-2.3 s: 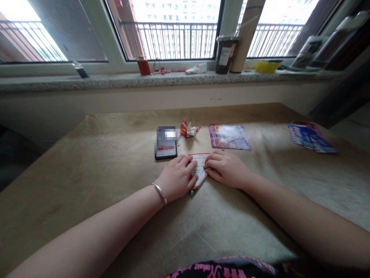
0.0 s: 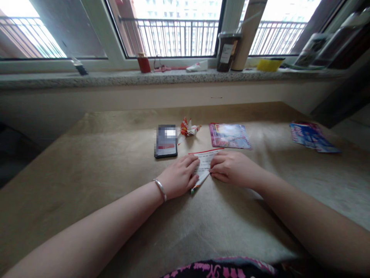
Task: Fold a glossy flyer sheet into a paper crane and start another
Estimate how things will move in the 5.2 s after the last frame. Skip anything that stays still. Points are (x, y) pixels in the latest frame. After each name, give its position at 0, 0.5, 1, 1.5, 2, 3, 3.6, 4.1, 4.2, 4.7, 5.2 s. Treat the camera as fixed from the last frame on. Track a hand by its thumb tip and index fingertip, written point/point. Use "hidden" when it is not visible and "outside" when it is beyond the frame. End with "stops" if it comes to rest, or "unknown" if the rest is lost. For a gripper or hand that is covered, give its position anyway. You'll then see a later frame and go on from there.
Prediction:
left hand: (199, 176)/(201, 162) (199, 178)/(206, 168) (201, 178)/(210, 169) (201, 178)/(213, 173) stops
right hand: (214, 173)/(212, 176) (213, 173)/(211, 175) (215, 173)/(214, 175) (216, 172)/(216, 174) (217, 172)/(216, 173) (222, 166)/(219, 167) (225, 159)/(225, 160) (227, 154)/(228, 157) (227, 154)/(228, 156) (229, 151)/(233, 155) (218, 169)/(215, 171)

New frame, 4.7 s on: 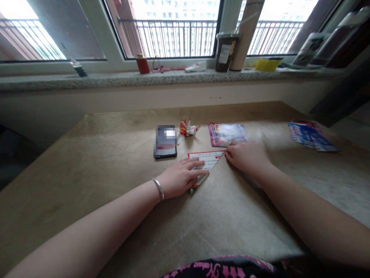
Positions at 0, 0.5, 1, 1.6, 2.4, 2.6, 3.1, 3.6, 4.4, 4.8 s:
left hand: (198, 178)/(209, 173) (197, 177)/(209, 172) (197, 177)/(207, 172) (198, 177)/(206, 171) (200, 177)/(205, 172) (198, 177)/(206, 172) (197, 178)/(207, 172) (196, 178)/(206, 173) (194, 186)/(207, 181) (193, 172)/(200, 175)
right hand: (226, 151)/(231, 154) (215, 169)/(212, 170) (215, 170)/(214, 171) (210, 182)/(207, 183) (206, 187)/(203, 189) (209, 182)/(207, 185) (217, 168)/(218, 171) (222, 155)/(226, 158) (212, 170)/(210, 169) (212, 170)/(205, 171)

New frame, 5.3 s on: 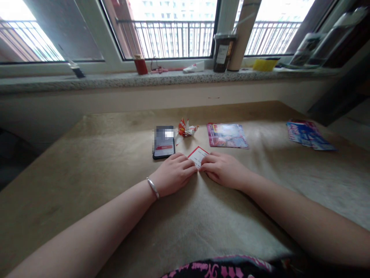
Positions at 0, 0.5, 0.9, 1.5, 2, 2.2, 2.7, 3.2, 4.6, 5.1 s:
left hand: (193, 174)/(196, 172) (191, 173)/(191, 174) (189, 170)/(192, 171) (184, 172)/(186, 174) (182, 173)/(183, 175) (179, 173)/(180, 176) (176, 174)/(175, 177) (181, 172)/(180, 173) (189, 174)/(194, 172) (189, 173)/(193, 173)
right hand: (206, 171)/(201, 172) (208, 170)/(203, 173) (209, 166)/(204, 167) (210, 168)/(204, 168) (211, 168)/(205, 169) (212, 168)/(205, 169) (212, 168)/(205, 169) (211, 168)/(205, 169) (218, 165)/(217, 167) (226, 165)/(222, 168)

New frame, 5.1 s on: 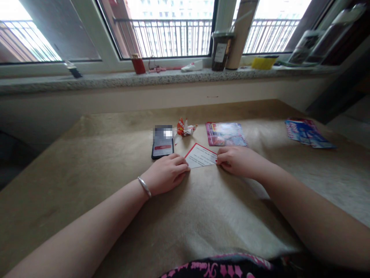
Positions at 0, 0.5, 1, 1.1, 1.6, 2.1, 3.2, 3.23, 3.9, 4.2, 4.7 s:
left hand: (186, 172)/(190, 172) (184, 172)/(187, 173) (184, 171)/(185, 172) (183, 171)/(184, 172) (182, 170)/(182, 172) (182, 168)/(188, 162) (181, 173)/(191, 155) (181, 173)/(191, 155) (183, 174)/(193, 157) (186, 175)/(193, 161) (183, 173)/(189, 152)
right hand: (223, 163)/(220, 167) (230, 162)/(225, 166) (233, 161)/(230, 165) (234, 161)/(230, 165) (236, 158)/(234, 163) (211, 161)/(210, 156) (209, 165)/(206, 145) (209, 165)/(206, 145) (210, 166)/(205, 148) (209, 166)/(204, 150) (213, 158)/(206, 144)

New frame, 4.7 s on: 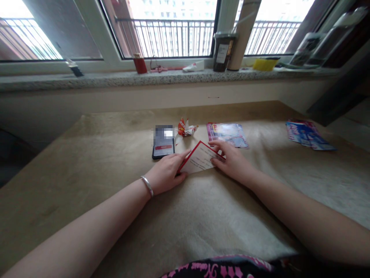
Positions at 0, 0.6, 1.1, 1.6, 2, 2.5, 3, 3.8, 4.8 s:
glossy flyer sheet with white red-edged back: (201, 158) (199, 157) (199, 164) (199, 165) (198, 166) stops
left hand: (185, 174)/(192, 152) (184, 169)/(194, 168) (185, 169)/(196, 167) (191, 180)/(199, 171) (191, 179)/(198, 172) (188, 172)/(189, 167) (189, 173)/(193, 168) (191, 174)/(196, 167) (190, 175)/(198, 168)
right hand: (216, 159)/(209, 145) (217, 160)/(210, 160) (215, 174)/(205, 175) (210, 180)/(204, 179) (210, 174)/(202, 170) (213, 163)/(213, 163) (215, 159)/(211, 148) (215, 156)/(219, 166) (212, 161)/(205, 155)

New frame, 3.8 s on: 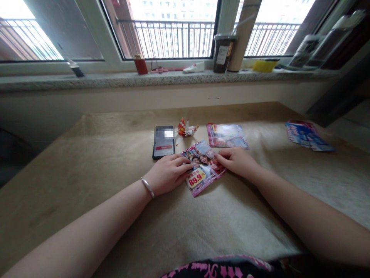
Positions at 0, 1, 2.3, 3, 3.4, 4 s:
left hand: (191, 174)/(197, 167) (190, 175)/(198, 168) (193, 190)/(197, 172) (193, 190)/(200, 173) (194, 187)/(200, 172) (193, 178)/(197, 168)
right hand: (215, 156)/(219, 166) (212, 162)/(205, 155) (216, 168)/(213, 164) (214, 182)/(208, 178) (214, 183)/(205, 175) (212, 183)/(206, 174)

